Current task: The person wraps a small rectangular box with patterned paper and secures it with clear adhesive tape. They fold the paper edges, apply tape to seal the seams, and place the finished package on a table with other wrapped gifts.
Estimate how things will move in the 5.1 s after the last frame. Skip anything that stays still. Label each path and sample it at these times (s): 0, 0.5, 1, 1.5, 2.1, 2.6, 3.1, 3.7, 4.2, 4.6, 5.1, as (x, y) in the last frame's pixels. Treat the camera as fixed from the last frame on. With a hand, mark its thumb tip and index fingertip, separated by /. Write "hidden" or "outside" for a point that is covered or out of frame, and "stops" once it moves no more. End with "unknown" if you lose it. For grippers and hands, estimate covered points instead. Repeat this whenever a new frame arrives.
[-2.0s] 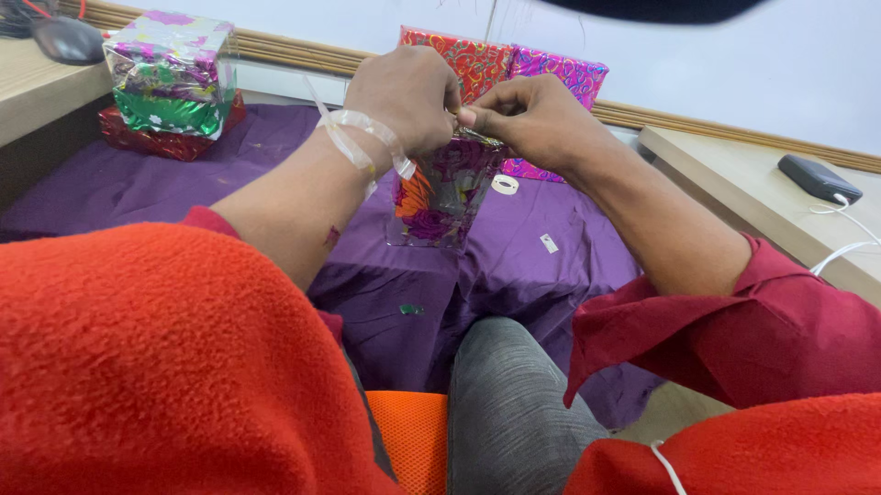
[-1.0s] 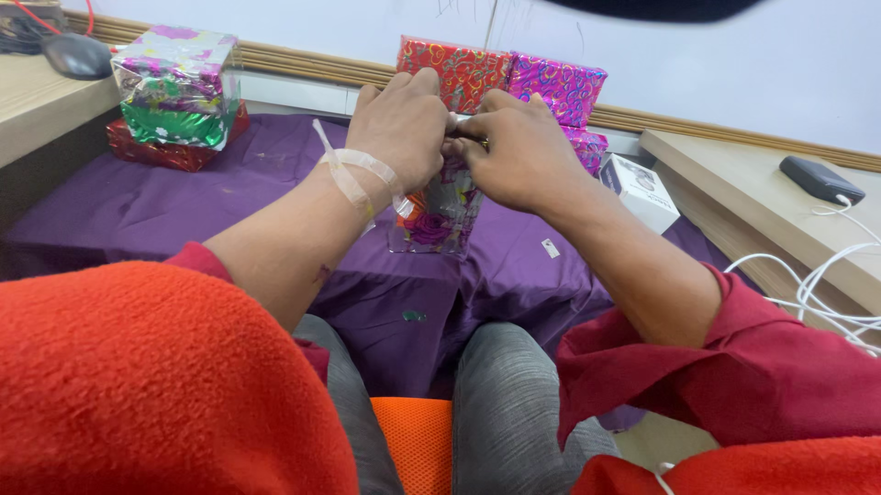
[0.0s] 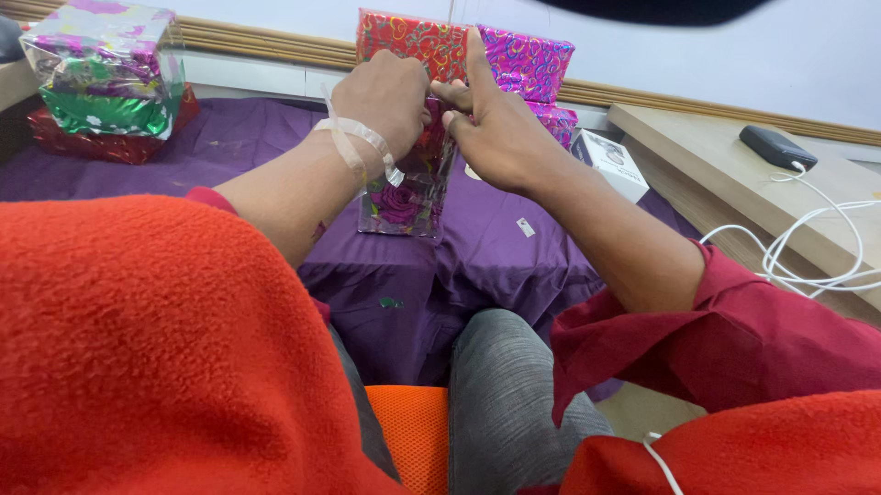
strip of clear adhesive tape: (363, 133) (352, 125) (374, 147) (444, 95) (449, 48) (429, 74) (425, 57) (419, 93) (421, 88) hidden hidden
strip of clear adhesive tape: (344, 146) (339, 135) (343, 148) (338, 150) (338, 186) (301, 182) (306, 192) (310, 187) (316, 184) (308, 167) (317, 154)
left hand: (423, 119)/(412, 101) (415, 108)/(409, 98) (423, 116)/(425, 110) (409, 111)/(409, 101) (422, 127)/(417, 118) (414, 122)/(418, 66) (415, 132)/(400, 76) (414, 126)/(396, 67) (413, 122)/(406, 69) (419, 132)/(424, 66) (415, 139)/(427, 99)
right hand: (453, 118)/(485, 24) (371, 95)/(389, 121) (330, 119)/(338, 132) (482, 41)/(463, 65) (458, 68)/(459, 51) (436, 86)/(434, 72) (433, 67)/(458, 51) (436, 87)/(431, 94) (434, 88)/(437, 92) stops

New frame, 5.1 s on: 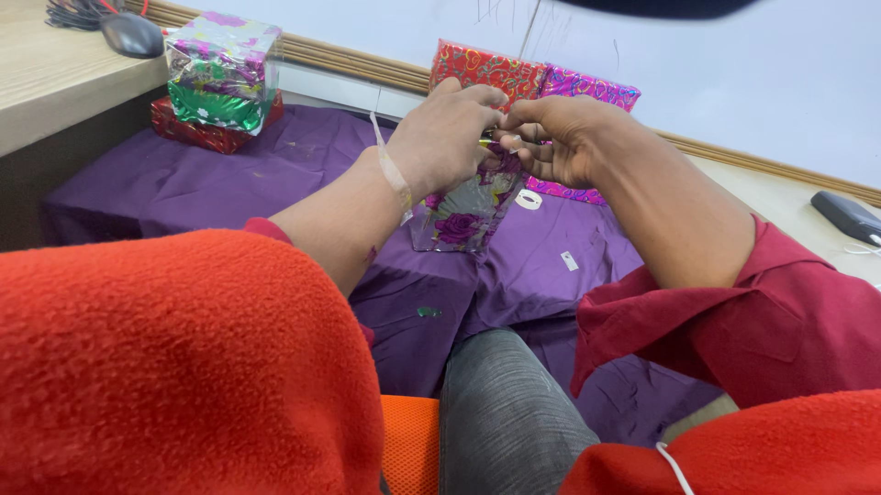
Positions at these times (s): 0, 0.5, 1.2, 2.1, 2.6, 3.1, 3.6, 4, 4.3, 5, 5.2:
strip of clear adhesive tape: (390, 168) (406, 158) (416, 169) (414, 171) (391, 173) (400, 187) (400, 187) (408, 181) (410, 174) (409, 170) (404, 169)
left hand: (481, 163)/(497, 127) (483, 153)/(496, 126) (485, 150)/(489, 134) (483, 155)/(491, 128) (489, 149)/(499, 114) (480, 165)/(503, 131) (494, 154)/(513, 134) (493, 152)/(511, 129) (497, 144)/(511, 120) (519, 139)/(513, 129) (512, 137)/(504, 130)
right hand: (506, 116)/(508, 125) (502, 126)/(517, 112) (519, 132)/(513, 131) (513, 140)/(506, 142) (512, 140)/(506, 142) (514, 146)/(509, 147) (522, 141)/(518, 142) (525, 137)/(518, 138) (513, 143)/(502, 143) (508, 155)/(512, 161) (497, 149)/(499, 156)

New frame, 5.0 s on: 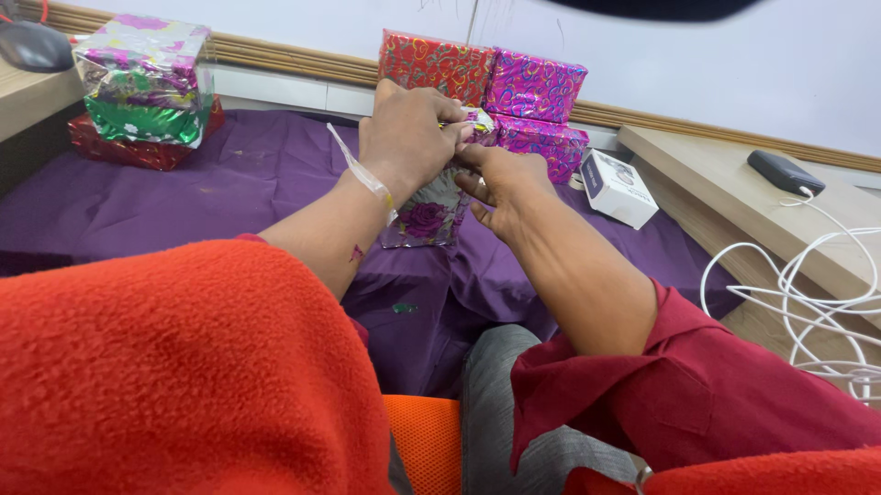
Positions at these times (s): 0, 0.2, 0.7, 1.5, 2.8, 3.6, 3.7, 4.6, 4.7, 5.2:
small box wrapped in silver rose-patterned paper: (432, 191) (428, 194) (429, 192) (429, 188) (435, 171) (448, 196) stops
strip of clear adhesive tape: (362, 173) (356, 172) (348, 173) (339, 176) (316, 196) (231, 111) (217, 122) (268, 153) (276, 158) (303, 208)
left hand: (470, 132)/(463, 122) (462, 131)/(454, 123) (455, 124)/(448, 116) (447, 123)/(443, 115) (435, 149)/(415, 55) (322, 45)/(294, 55) (319, 57)/(287, 58) (377, 131)/(353, 82) (390, 150)/(373, 102) (369, 143)/(351, 110)
right hand: (461, 149)/(466, 155) (449, 144)/(453, 150) (444, 130)/(451, 144) (438, 135)/(464, 154) (472, 148)/(481, 138) (308, 90)/(301, 97) (280, 122)/(282, 123) (246, 140)/(260, 121) (239, 158)/(262, 165) (281, 194)/(273, 184)

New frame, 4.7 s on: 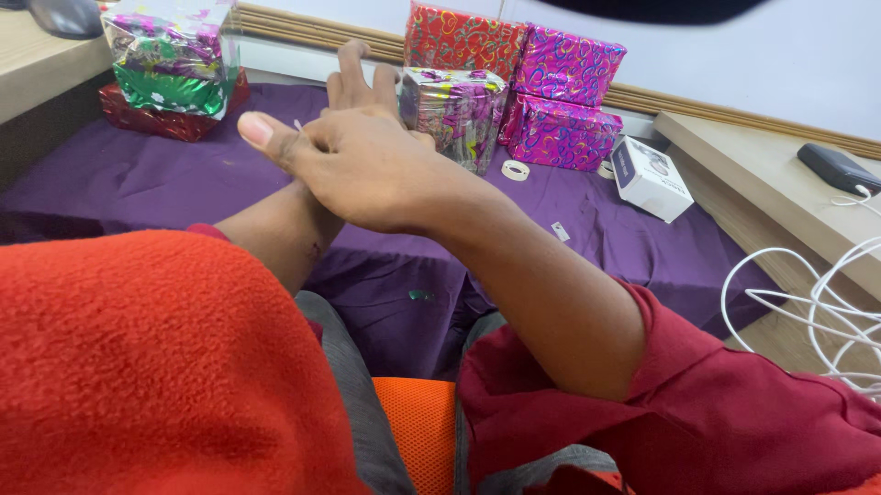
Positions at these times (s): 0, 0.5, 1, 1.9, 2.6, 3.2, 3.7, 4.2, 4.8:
strip of clear adhesive tape: (299, 129) (325, 180) (456, 104) (476, 128) (450, 106) (447, 106) (449, 112) (497, 106) (499, 95)
left hand: (413, 126)/(397, 76) (392, 119)/(374, 85) (389, 150)/(371, 133) (479, 113)/(482, 119) (435, 73)/(457, 102) (437, 93)/(428, 84) (448, 106)/(440, 96) (435, 64)/(459, 86) (488, 99)/(483, 105)
right hand: (263, 127)/(285, 137) (304, 164)/(296, 154) (471, 90)/(460, 99) (494, 141)/(478, 140) (492, 120)/(470, 150) (462, 113)/(457, 125) (474, 119)/(467, 125) (520, 95)/(508, 85) (515, 103)/(503, 111)

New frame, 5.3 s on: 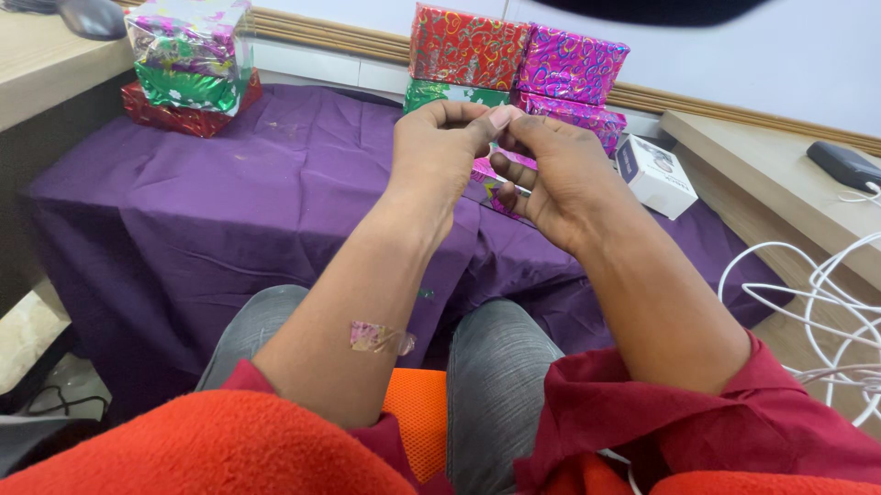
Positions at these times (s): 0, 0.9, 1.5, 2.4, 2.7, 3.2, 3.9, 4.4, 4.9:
strip of clear adhesive tape: (496, 132) (511, 146) (521, 137) (528, 151) (521, 161) (530, 145) (535, 142) (558, 109) (554, 124)
left hand: (502, 113)/(492, 120) (503, 120)/(493, 125) (506, 139)/(505, 151) (526, 123)/(514, 144) (533, 130)/(527, 146) (530, 120)/(521, 130) (527, 118)/(529, 136) (550, 99)/(542, 120) (549, 115)/(533, 126)
right hand: (516, 112)/(505, 124) (523, 135)/(516, 151) (523, 138)/(514, 154) (550, 145)/(535, 158) (539, 146)/(530, 162) (540, 130)/(536, 147) (568, 135)/(544, 142) (567, 109)/(551, 123) (557, 122)/(548, 134)

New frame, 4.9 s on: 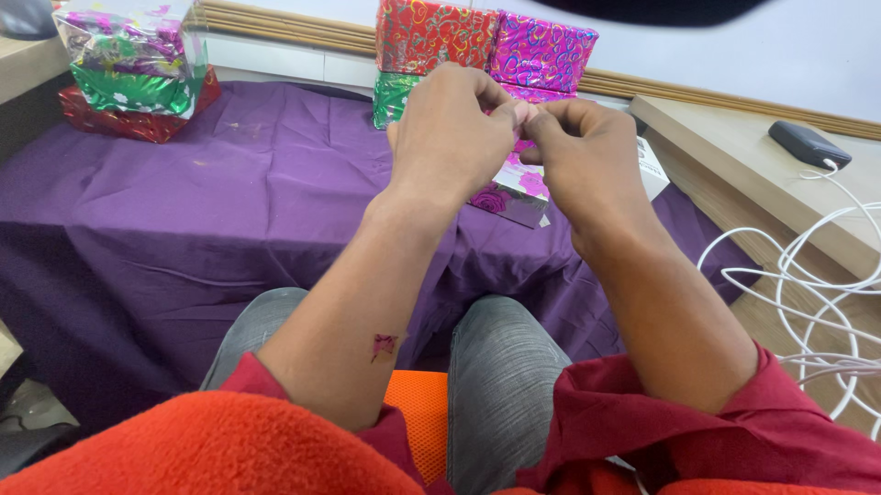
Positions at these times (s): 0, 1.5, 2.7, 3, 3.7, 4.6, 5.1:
strip of clear adhesive tape: (523, 115) (517, 121) (523, 121) (532, 114) (503, 92) (524, 96) (524, 87)
left hand: (518, 106)/(502, 118) (513, 115)/(515, 140) (511, 81)/(520, 137) (529, 121)/(525, 144) (500, 100)/(509, 114) (517, 101)/(508, 122) (520, 87)/(507, 99)
right hand: (526, 114)/(517, 126) (527, 116)/(523, 132) (538, 97)/(526, 122) (542, 98)/(526, 123) (539, 95)/(516, 103) (560, 88)/(541, 105) (532, 78)/(521, 93)

